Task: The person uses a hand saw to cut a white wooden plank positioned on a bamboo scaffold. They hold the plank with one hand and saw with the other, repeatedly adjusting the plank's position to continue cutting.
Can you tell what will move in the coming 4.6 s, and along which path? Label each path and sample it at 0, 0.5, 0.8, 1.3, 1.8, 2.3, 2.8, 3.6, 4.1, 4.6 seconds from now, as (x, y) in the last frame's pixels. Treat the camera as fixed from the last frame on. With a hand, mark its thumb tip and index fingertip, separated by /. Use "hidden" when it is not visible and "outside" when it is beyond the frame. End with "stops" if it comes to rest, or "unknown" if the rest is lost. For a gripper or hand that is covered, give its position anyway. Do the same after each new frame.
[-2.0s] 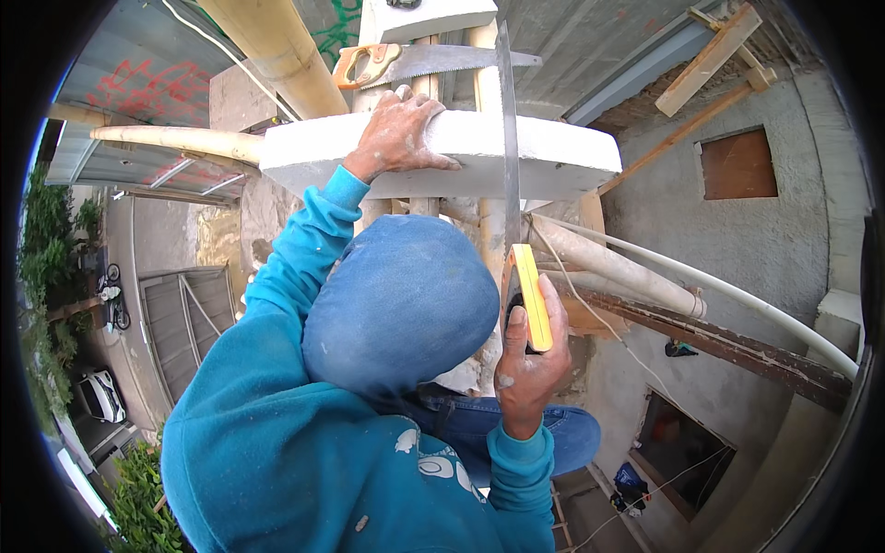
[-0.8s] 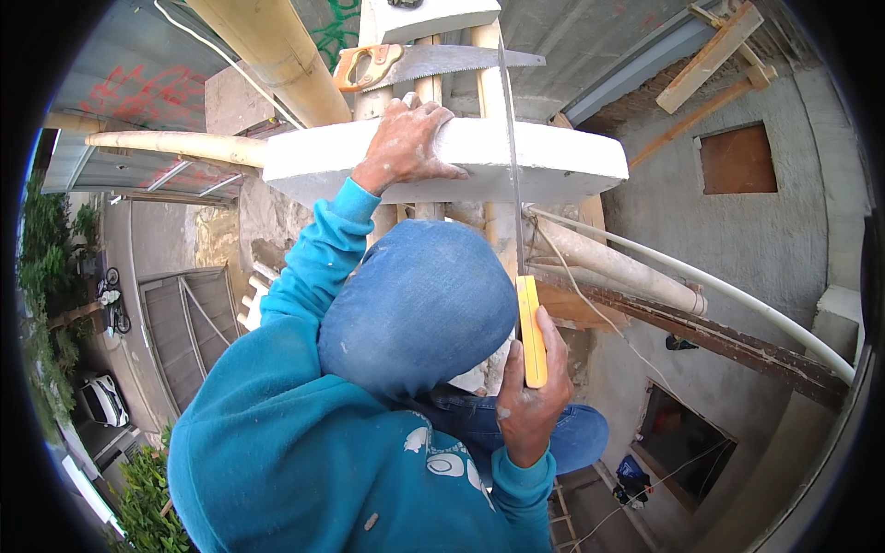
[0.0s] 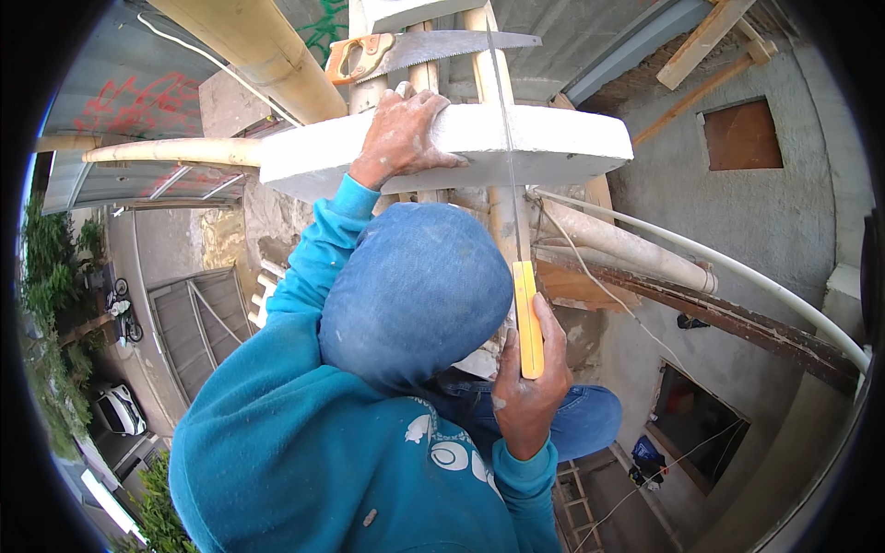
hand saw with yellow, orange and black handle: (516, 218) (525, 246) (516, 200) (526, 252) (545, 219) (546, 207) (543, 190) (546, 196) (541, 192) (539, 190)
right hand: (511, 337)/(540, 300) (519, 373)/(547, 338) (513, 316)/(537, 277) (518, 373)/(547, 340) (554, 341)/(583, 307) (584, 312)/(598, 285) (580, 293)/(590, 268) (608, 289)/(605, 266) (612, 281)/(600, 258) (606, 275)/(595, 252)

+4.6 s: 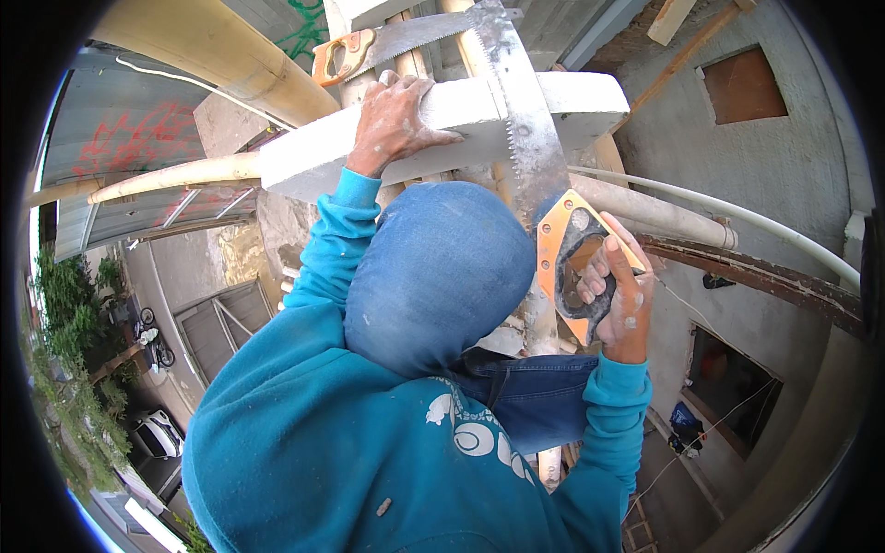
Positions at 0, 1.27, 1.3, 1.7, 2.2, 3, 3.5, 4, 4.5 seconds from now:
long white plank: (447, 126) (448, 140) (449, 140) (441, 144) (429, 154) (418, 150) stops
hand saw with yellow, orange and black handle: (538, 160) (531, 171) (531, 168) (637, 145) (664, 159) (663, 156) (671, 173) (670, 172) (668, 189)
left hand: (455, 139)/(428, 83) (454, 154)/(432, 99) (456, 157)/(434, 102) (470, 174)/(446, 109) (421, 142)/(410, 101) (368, 5)/(365, 14) (317, 81)/(336, 101) (376, 338)/(384, 332) (373, 367)/(377, 360)
right hand: (616, 238)/(605, 217) (617, 240)/(597, 217) (619, 239)/(599, 216) (680, 242)/(682, 215) (697, 207)/(697, 202) (700, 209)/(700, 201) (707, 224)/(711, 215) (717, 231)/(724, 213) (720, 228)/(726, 205)

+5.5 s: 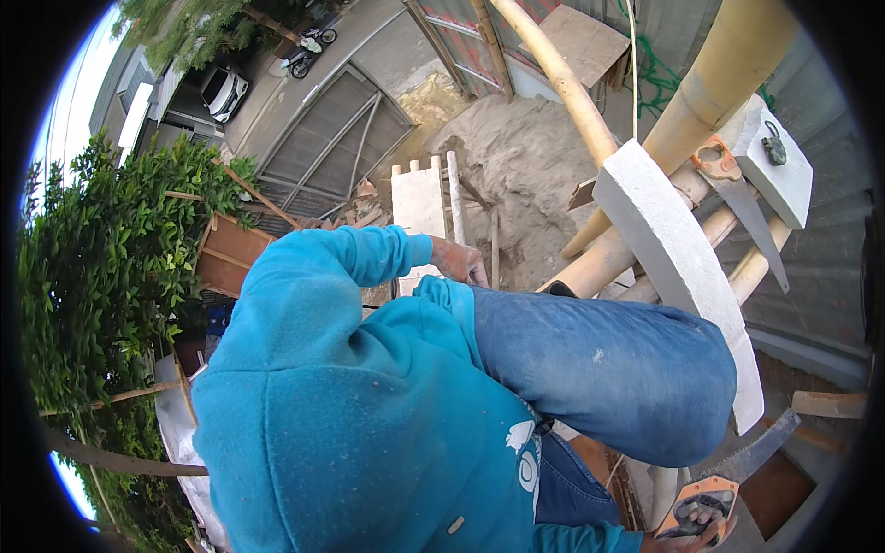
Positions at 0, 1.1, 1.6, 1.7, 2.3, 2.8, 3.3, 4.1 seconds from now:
left hand: (472, 296)/(487, 298) (469, 298)/(476, 302) (470, 292)/(479, 299) (474, 296)/(482, 303) (472, 296)/(472, 299) (480, 299)/(476, 302) (566, 154)/(554, 153) (682, 247)/(708, 190)
right hand: (713, 537)/(725, 512) (724, 518)/(735, 504) (724, 509)/(737, 500) (724, 508)/(739, 499) (724, 506)/(740, 499) (719, 511)/(736, 507) (713, 524)/(721, 521) (710, 527)/(716, 522)

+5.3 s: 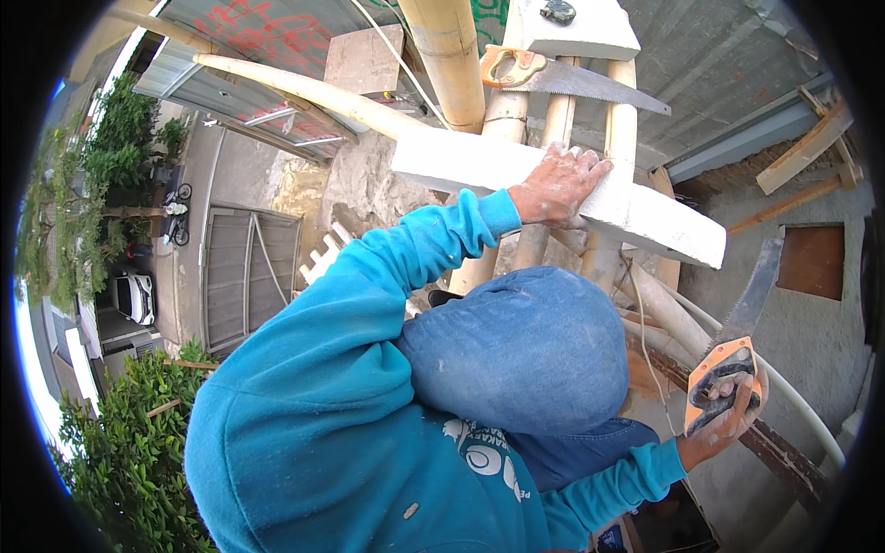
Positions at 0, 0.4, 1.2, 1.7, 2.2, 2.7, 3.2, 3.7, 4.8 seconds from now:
long white plank: (567, 191) (567, 188) (571, 193) (574, 192) (581, 185) (562, 151) (586, 131) (597, 148) (595, 169)
hand saw with yellow, orange and black handle: (738, 328) (736, 327) (738, 329) (739, 333) (744, 334) (745, 342) (748, 338) (750, 334) (667, 287)
left hand: (580, 225)/(604, 164) (576, 218)/(600, 167) (573, 219)/(602, 165) (571, 221)/(604, 160) (577, 217)/(593, 165) (606, 154)/(574, 119) (629, 118)/(594, 103) (645, 142)/(610, 106) (644, 175)/(616, 94)
right hand: (751, 379)/(754, 367) (747, 377)/(753, 364) (746, 375)/(750, 361) (747, 374)/(749, 361) (749, 367)/(753, 356) (747, 369)/(755, 359) (748, 372)/(757, 359) (749, 377)/(755, 364) (648, 311)/(659, 298)

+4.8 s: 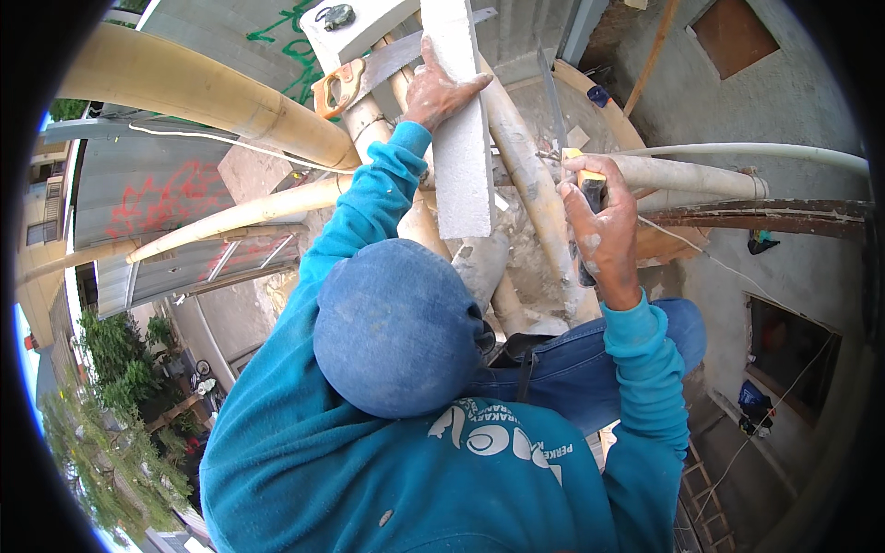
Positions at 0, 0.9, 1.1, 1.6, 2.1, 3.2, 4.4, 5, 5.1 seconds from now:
long white plank: (460, 111) (503, 95) (516, 95) (529, 97) (512, 76) (487, 53) (487, 49) (485, 58) (484, 59)
hand saw with yellow, orange and black handle: (567, 155) (623, 136) (616, 145) (627, 152) (610, 111) (621, 98) (587, 53) (588, 59) (581, 57)
left hand: (493, 82)/(421, 42) (514, 54)/(438, 24) (525, 54)/(447, 23) (535, 53)/(482, 8) (539, 48)/(475, 12) (490, 10)/outside outside outside outside
right hand: (567, 190)/(569, 170) (630, 185)/(635, 165) (620, 208)/(628, 186) (589, 224)/(609, 205) (536, 194)/(577, 161) (547, 194)/(581, 167) (536, 127)/(564, 93) (529, 135)/(560, 96) (527, 135)/(557, 97)

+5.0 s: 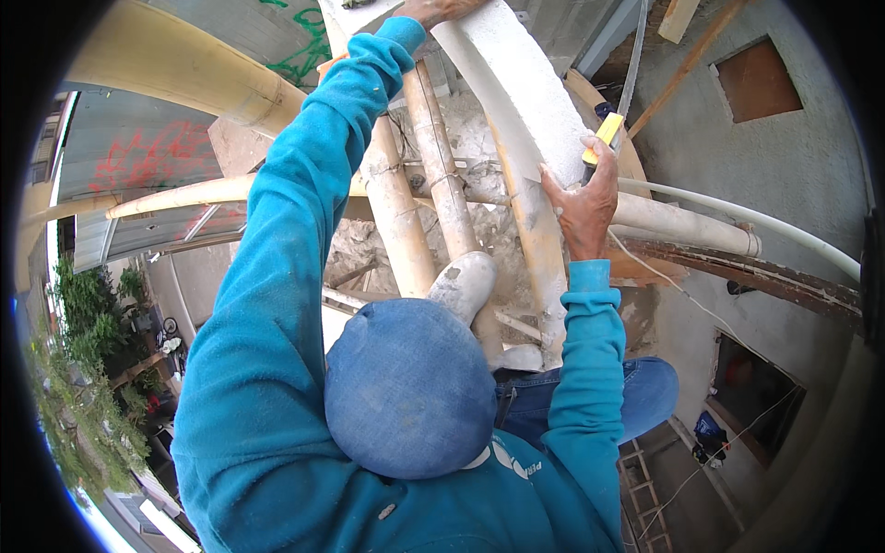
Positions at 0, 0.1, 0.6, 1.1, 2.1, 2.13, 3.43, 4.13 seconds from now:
hand saw with yellow, orange and black handle: (624, 104) (617, 99) (623, 110) (612, 111) (564, 180) (564, 177) (541, 178) (548, 189)
right hand: (543, 170)/(585, 137) (540, 170)/(582, 137) (535, 172)/(576, 140) (523, 180)/(563, 151) (558, 293)/(600, 255) (558, 291)/(599, 252) (551, 287)/(579, 243) (559, 304)/(586, 263)

